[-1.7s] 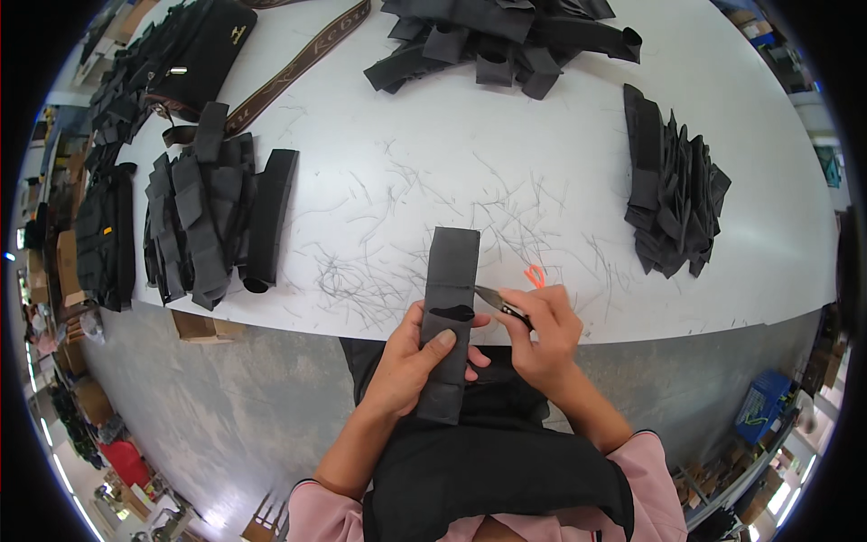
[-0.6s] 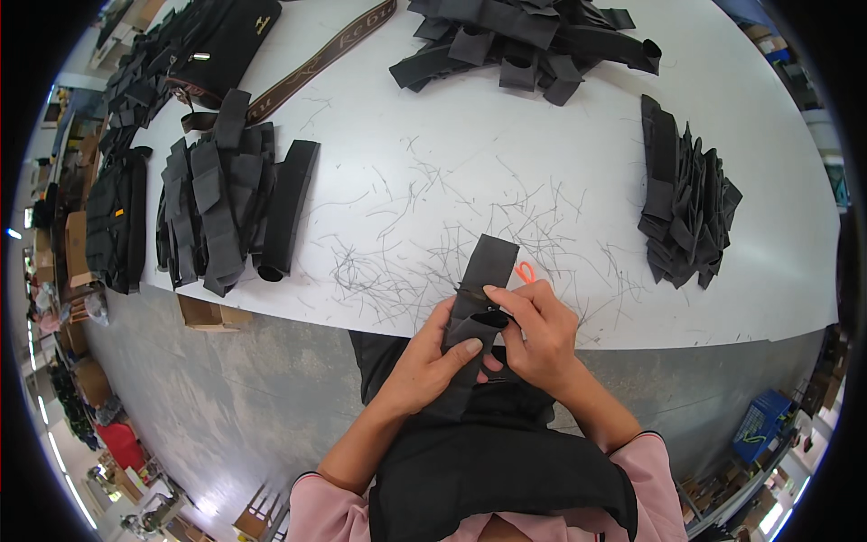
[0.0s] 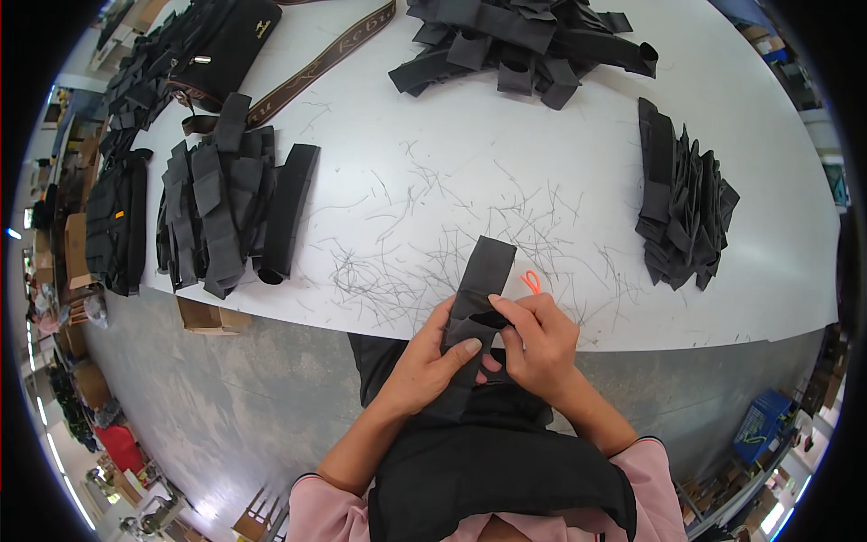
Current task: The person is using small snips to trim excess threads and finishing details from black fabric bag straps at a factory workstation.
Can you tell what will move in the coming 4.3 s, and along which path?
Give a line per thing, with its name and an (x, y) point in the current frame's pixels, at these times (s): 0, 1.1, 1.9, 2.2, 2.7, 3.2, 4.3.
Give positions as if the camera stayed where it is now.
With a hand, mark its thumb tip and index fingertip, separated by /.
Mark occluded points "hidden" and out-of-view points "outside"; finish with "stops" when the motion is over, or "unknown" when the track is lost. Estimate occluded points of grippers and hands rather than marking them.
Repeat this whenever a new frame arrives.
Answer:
thread snips with orange loop: (496, 306) (521, 312) (468, 305) (482, 282) (522, 276) (483, 309) (474, 304)
black fabric strap: (471, 325) (450, 317) (462, 282) (450, 279) (456, 295) (406, 271) (414, 281)
left hand: (478, 343)/(477, 298) (461, 320)/(463, 295) (459, 311)/(448, 264) (462, 296)/(454, 250) (464, 296)/(466, 255) (408, 291)/(399, 231) (417, 291)/(407, 246)
right hand: (508, 324)/(499, 299) (508, 326)/(512, 300) (461, 314)/(463, 301) (449, 287)/(457, 283) (485, 278)/(485, 266) (477, 318)/(483, 293) (467, 310)/(471, 290)

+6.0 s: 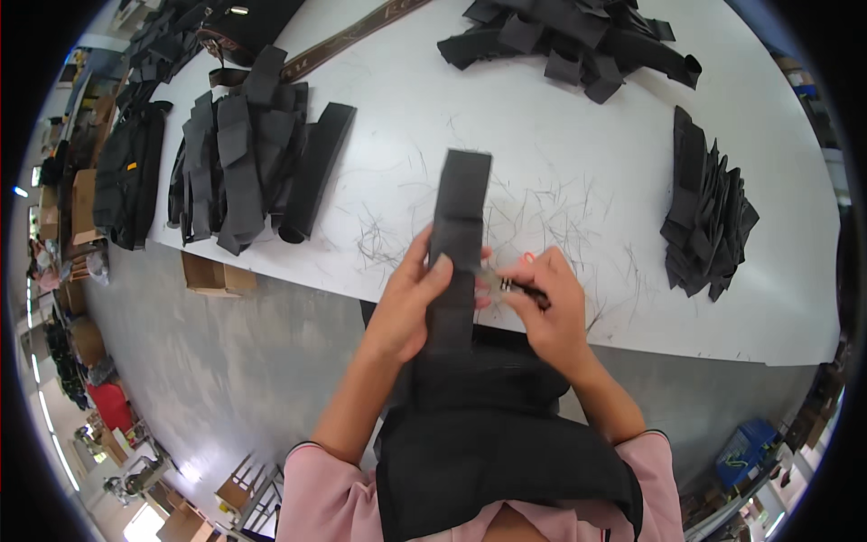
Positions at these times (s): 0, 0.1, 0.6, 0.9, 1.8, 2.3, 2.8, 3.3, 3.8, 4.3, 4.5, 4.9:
thread snips with orange loop: (515, 286) (519, 293) (492, 331) (496, 331) (508, 315) (460, 367) (504, 316) (506, 319) (504, 322) (502, 330) (498, 327) (504, 333)
black fabric strap: (455, 257) (439, 244) (444, 241) (443, 240) (452, 234) (438, 243) (443, 247) (450, 251) (456, 250) (446, 250) (450, 251) (454, 252)
left hand: (450, 253)/(449, 220) (431, 232)/(438, 210) (432, 216)/(442, 201) (430, 215)/(441, 200) (438, 216)/(453, 201) (431, 216)/(439, 199) (431, 221)/(445, 208) (442, 226)/(452, 210) (449, 232)/(452, 208) (442, 231)/(443, 205) (446, 232)/(445, 206) (449, 237)/(445, 209)
right hand: (511, 300)/(510, 280) (515, 307)/(515, 285) (499, 341)/(493, 322) (503, 341)/(500, 321) (498, 324)/(493, 297) (477, 359)/(465, 342) (507, 325)/(509, 303) (506, 329)/(509, 307) (501, 331)/(505, 308) (502, 338)/(507, 315) stops

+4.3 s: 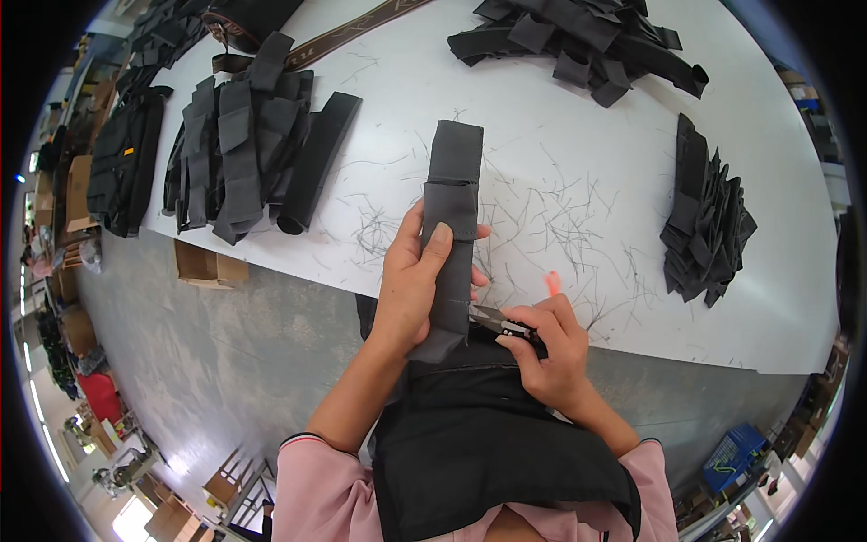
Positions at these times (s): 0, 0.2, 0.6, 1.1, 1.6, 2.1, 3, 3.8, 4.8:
thread snips with orange loop: (505, 327) (501, 323) (507, 330) (475, 318) (507, 299) (516, 225) (517, 297) (504, 299) (539, 316)
black fabric strap: (451, 243) (455, 245) (459, 245) (459, 247) (477, 267) (487, 277) (462, 303) (467, 310) (485, 259)
left hand: (449, 223)/(449, 197) (453, 225)/(450, 198) (456, 229)/(450, 201) (447, 225)/(456, 204) (469, 286)/(462, 227) (501, 323)/(479, 292) (476, 311)/(469, 275) (481, 326)/(476, 287) (433, 224)/(440, 215)
right hand: (504, 334)/(511, 311) (503, 333)/(509, 311) (508, 337)/(513, 314) (482, 330)/(483, 308) (500, 292)/(498, 253) (503, 223)/(499, 236) (520, 309)/(523, 286) (505, 310)/(513, 292) (510, 306)/(506, 297)

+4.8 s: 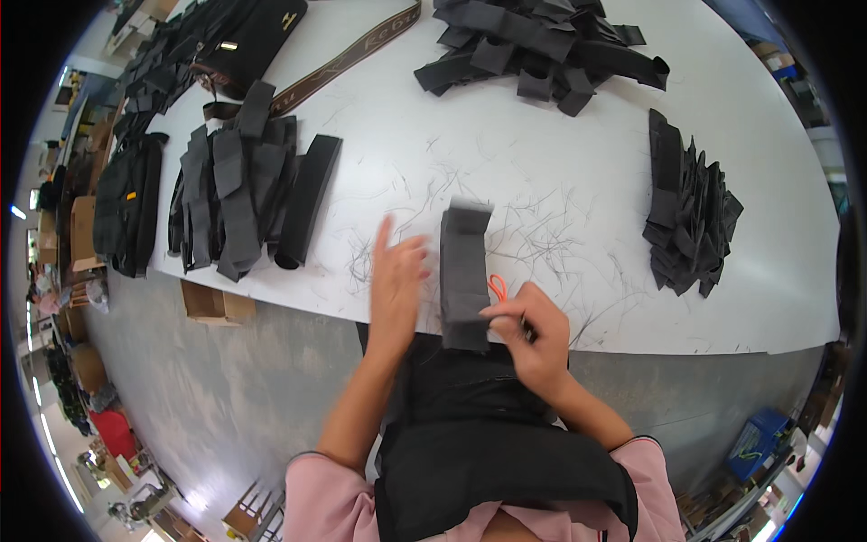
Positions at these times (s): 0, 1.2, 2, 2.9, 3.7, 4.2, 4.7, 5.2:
thread snips with orange loop: (522, 325) (507, 294) (510, 306) (497, 305) (503, 250) (512, 321) (525, 315) (506, 326)
black fabric strap: (465, 276) (466, 304) (464, 299) (463, 297) (467, 290) (459, 293) stops
left hand: (416, 249)/(424, 240) (457, 284)/(468, 280) (471, 301)/(470, 298) (478, 309)/(470, 301) (468, 292)/(476, 287) (453, 275)/(462, 274) stops
right hand: (493, 319)/(488, 310) (500, 300)/(499, 278) (510, 316)/(518, 290) (497, 313)/(500, 289) (480, 266)/(482, 270) (509, 329)/(514, 307) (514, 330)/(515, 306) (504, 332)/(506, 310)

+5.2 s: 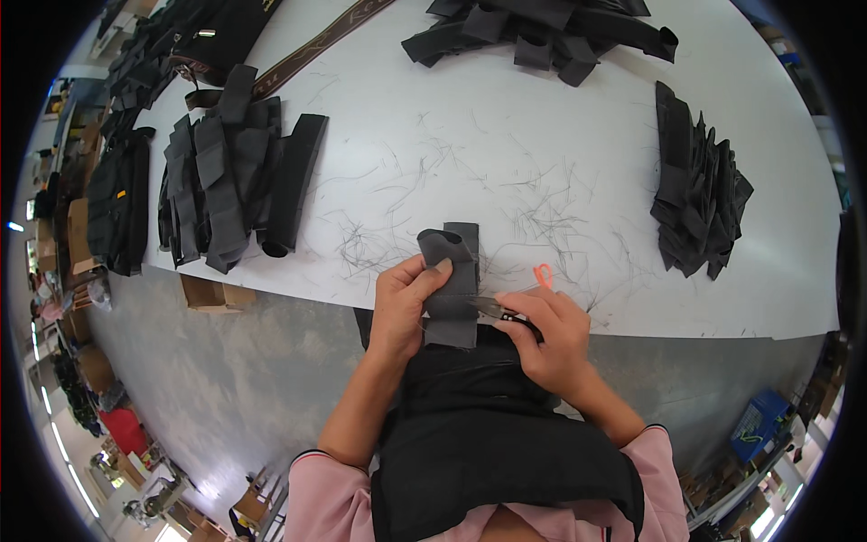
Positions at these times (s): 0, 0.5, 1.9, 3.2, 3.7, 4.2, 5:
thread snips with orange loop: (504, 313) (493, 302) (530, 311) (606, 241) (710, 213) (654, 208) (535, 207)
black fabric strap: hidden hidden hidden hidden hidden (662, 120) (498, 229)
left hand: (445, 263)/(456, 260) (452, 269)/(462, 265) (417, 263)/(428, 268) (186, 241)/(181, 215) (574, 243)/(590, 203) (590, 261)/(605, 246) (504, 215)/(489, 179)
right hand: (502, 319)/(504, 296) (493, 320)/(497, 295) (506, 316)/(518, 297) (584, 212)/(566, 192) (691, 201)/(683, 189) (657, 150)/(674, 130) (515, 229)/(514, 194)

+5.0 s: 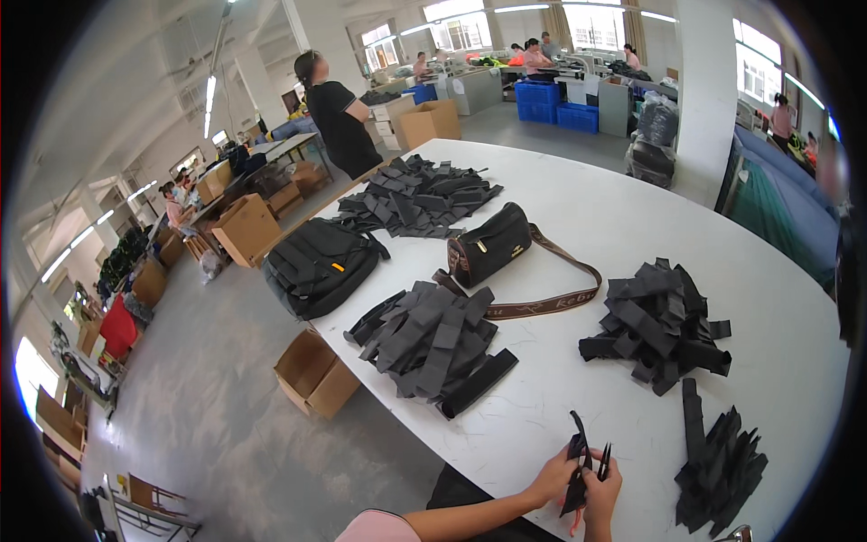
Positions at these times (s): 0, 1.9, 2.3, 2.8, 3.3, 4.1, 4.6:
thread snips with orange loop: (604, 463) (565, 487) (573, 488) (558, 494) (552, 501) (596, 506) (563, 518)
black fabric strap: (576, 470) (547, 481) (544, 490) (524, 507) (525, 507) (526, 507) (561, 485)
left hand: (584, 463)/(585, 440) (550, 452)/(547, 482) (553, 456)/(543, 486) (554, 469)/(542, 497) unknown
right hand: (586, 473)/(596, 452) (572, 495)/(572, 477) (569, 495)/(575, 480) (573, 500)/(565, 490) (565, 505)/(557, 496) (570, 514)/(571, 510) (560, 516)/(556, 501)

